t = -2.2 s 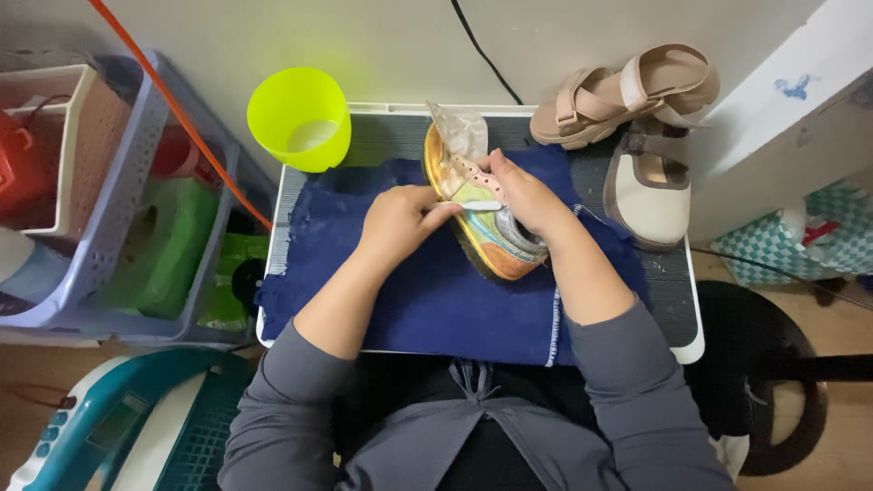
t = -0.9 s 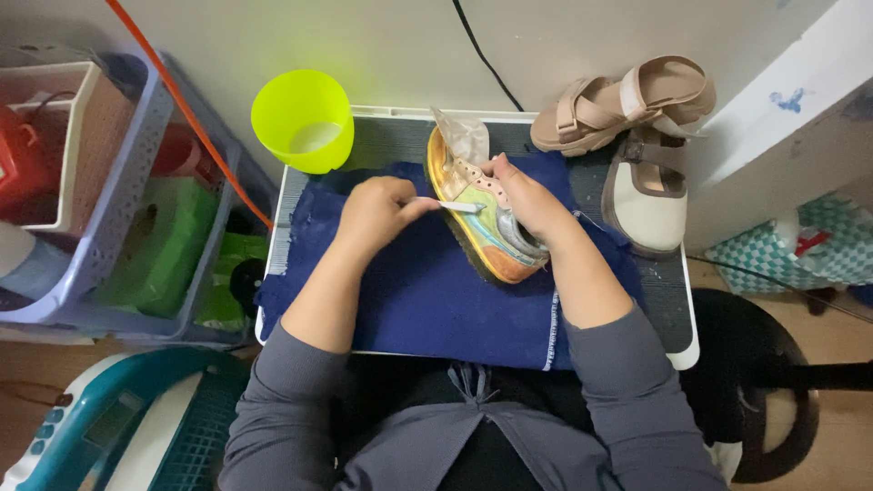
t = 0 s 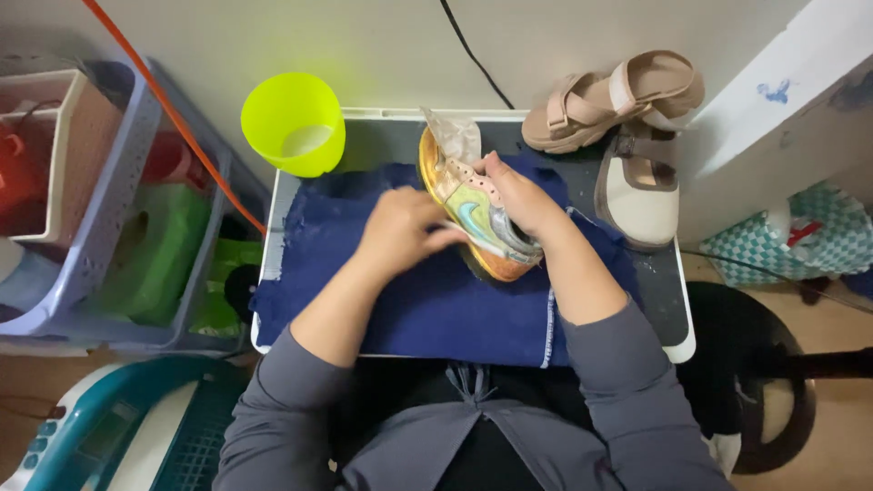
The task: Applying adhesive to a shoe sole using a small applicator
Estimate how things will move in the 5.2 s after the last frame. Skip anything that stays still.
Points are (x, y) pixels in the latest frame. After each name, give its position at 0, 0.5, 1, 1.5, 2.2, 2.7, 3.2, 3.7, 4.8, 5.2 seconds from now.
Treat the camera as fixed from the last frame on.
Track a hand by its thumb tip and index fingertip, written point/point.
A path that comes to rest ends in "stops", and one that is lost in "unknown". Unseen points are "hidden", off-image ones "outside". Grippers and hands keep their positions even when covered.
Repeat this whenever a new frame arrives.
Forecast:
white toothbrush: (472, 237) (457, 210) (432, 186) (447, 197) (424, 185) (440, 217) (444, 231) (436, 223) (458, 233) (442, 212)
left hand: (472, 240)/(446, 226) (455, 213)/(427, 211) (424, 188)/(397, 198) (441, 198)/(415, 208) (416, 188)/(392, 197) (430, 216)/(412, 225) (438, 230)/(420, 233) (430, 223)/(408, 213) (458, 236)/(433, 223) (434, 212)/(408, 209)
right hand: (488, 161)/(459, 185) (495, 151)/(470, 190) (501, 147)/(485, 194) (502, 147)/(487, 193) (503, 148)/(484, 192) (498, 147)/(480, 192) (495, 143)/(478, 196) (496, 150)/(482, 192) (495, 149)/(478, 191) (499, 148)/(485, 196)

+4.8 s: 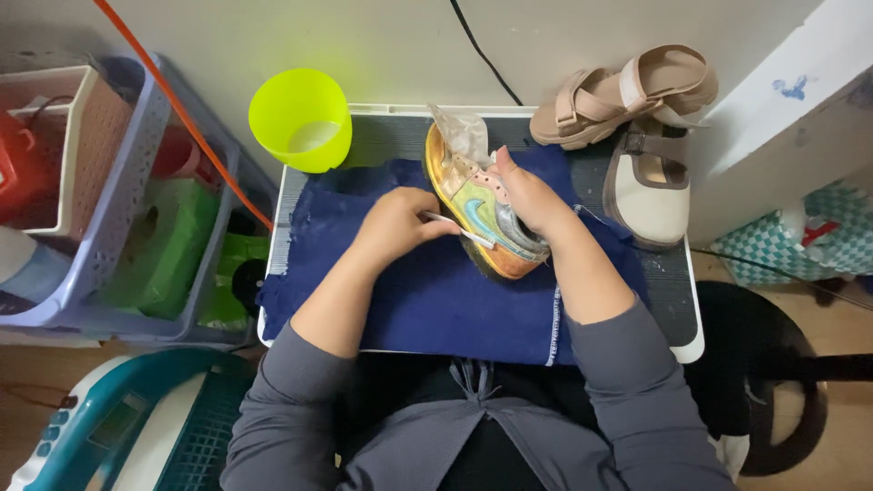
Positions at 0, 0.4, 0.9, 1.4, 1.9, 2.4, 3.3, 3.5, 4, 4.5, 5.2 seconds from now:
white toothbrush: (462, 230) (446, 208) (441, 186) (456, 199) (468, 228) (457, 219) (432, 183) (450, 195) (422, 197) (444, 228) (443, 220)
left hand: (462, 233)/(438, 220) (439, 209)/(413, 205) (435, 190)/(407, 205) (449, 200)/(419, 216) (462, 226)/(433, 234) (452, 218)/(422, 227) (425, 187)/(398, 203) (442, 198)/(418, 212) (415, 200)/(393, 211) (439, 228)/(418, 234) (438, 218)/(415, 213)

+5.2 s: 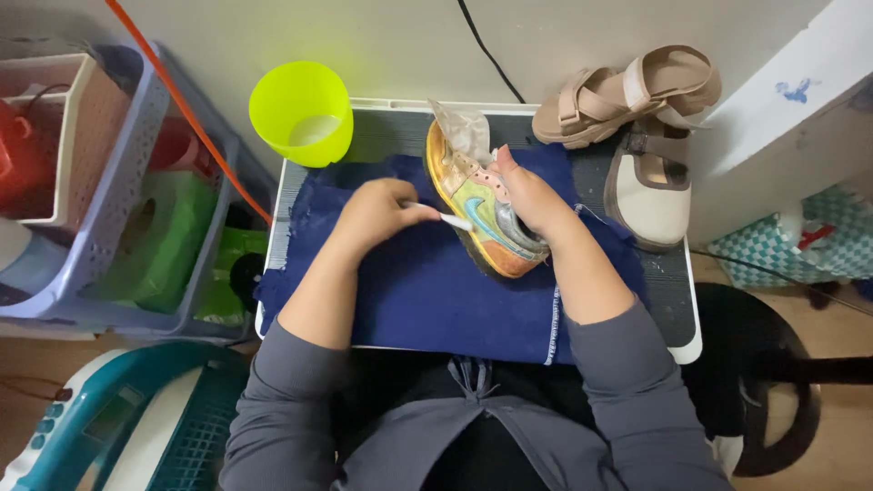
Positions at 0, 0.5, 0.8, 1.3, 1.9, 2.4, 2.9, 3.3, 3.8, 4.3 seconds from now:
white toothbrush: (443, 217) (435, 193) (449, 201) (440, 186) (449, 191) (422, 171) (449, 183) (449, 176) (430, 165) (471, 198)
left hand: (438, 215)/(415, 210) (430, 196)/(403, 198) (442, 201)/(413, 206) (434, 188)/(409, 203) (442, 193)/(415, 210) (413, 175)/(389, 197) (443, 185)/(423, 206) (443, 180)/(424, 203) (420, 170)/(405, 184) (464, 203)/(445, 214)

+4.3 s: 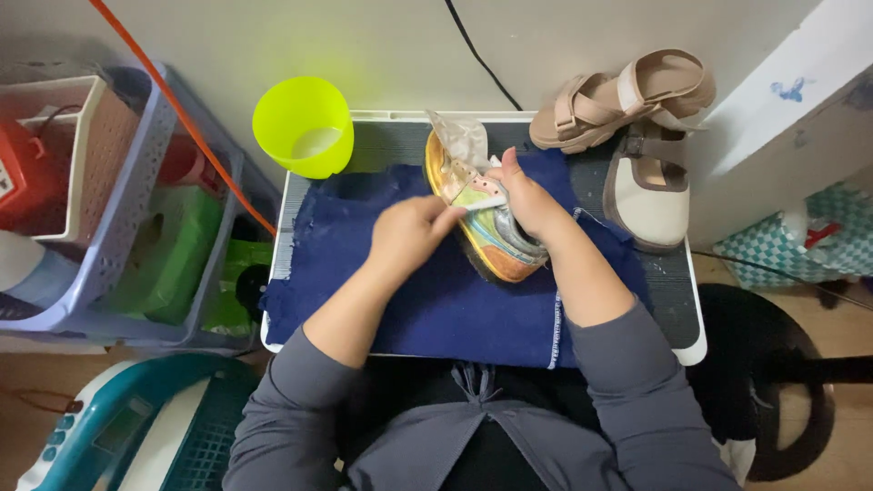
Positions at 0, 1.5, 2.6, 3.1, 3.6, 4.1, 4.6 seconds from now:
multicolored sneaker: (479, 217) (473, 213) (478, 189) stops
white toothbrush: (471, 206) (461, 245) (455, 225) (478, 227) (452, 200) (455, 190) (473, 219)
left hand: (463, 211)/(445, 221) (457, 247)/(438, 237) (453, 226)/(430, 210) (475, 231)/(448, 208) (450, 203)/(426, 190) (451, 196)/(428, 185) (472, 222)/(453, 208)
right hand: (510, 146)/(478, 198) (467, 187)/(471, 197) (488, 171)/(482, 179) (479, 163)/(476, 172) (481, 164)/(471, 166) (493, 160)/(481, 162) (490, 181)/(479, 174)

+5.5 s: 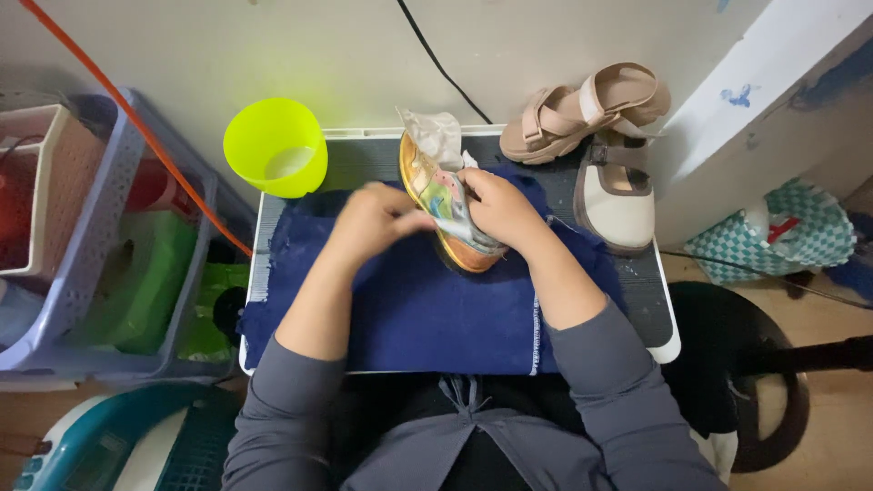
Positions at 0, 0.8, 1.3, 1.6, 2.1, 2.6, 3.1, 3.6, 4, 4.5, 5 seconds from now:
white toothbrush: (441, 222) (447, 233) (424, 205) (440, 219) (439, 223) (455, 241) (449, 246) (422, 227) (418, 234) (441, 261) (444, 275)
left hand: (434, 223)/(414, 217) (442, 234)/(422, 230) (419, 207)/(402, 212) (435, 220)/(421, 217) (430, 227)/(419, 239) (446, 242)/(443, 238) (447, 248)/(436, 239) (415, 229)/(403, 229) (408, 235)/(397, 234) (434, 261)/(421, 257) (437, 271)/(422, 263)

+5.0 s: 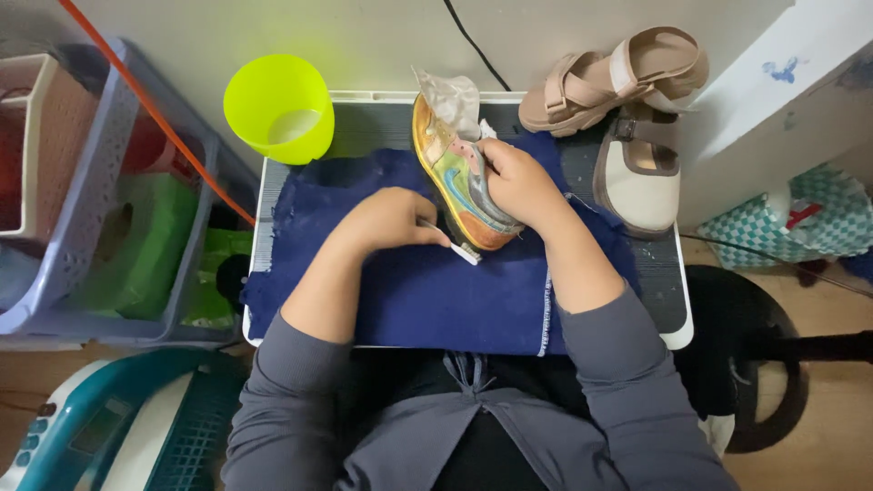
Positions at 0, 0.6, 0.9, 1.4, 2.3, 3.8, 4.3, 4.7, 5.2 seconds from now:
white toothbrush: (454, 247) (423, 210) (423, 218) (423, 196) (448, 215) (444, 179) (464, 200) (449, 176) (454, 185)
left hand: (448, 243)/(432, 233) (416, 209)/(398, 202) (417, 215)/(400, 208) (421, 198)/(407, 193) (443, 215)/(428, 208) (439, 184)/(420, 178) (459, 202)/(447, 194) (447, 178)/(436, 183) (450, 187)/(441, 192)

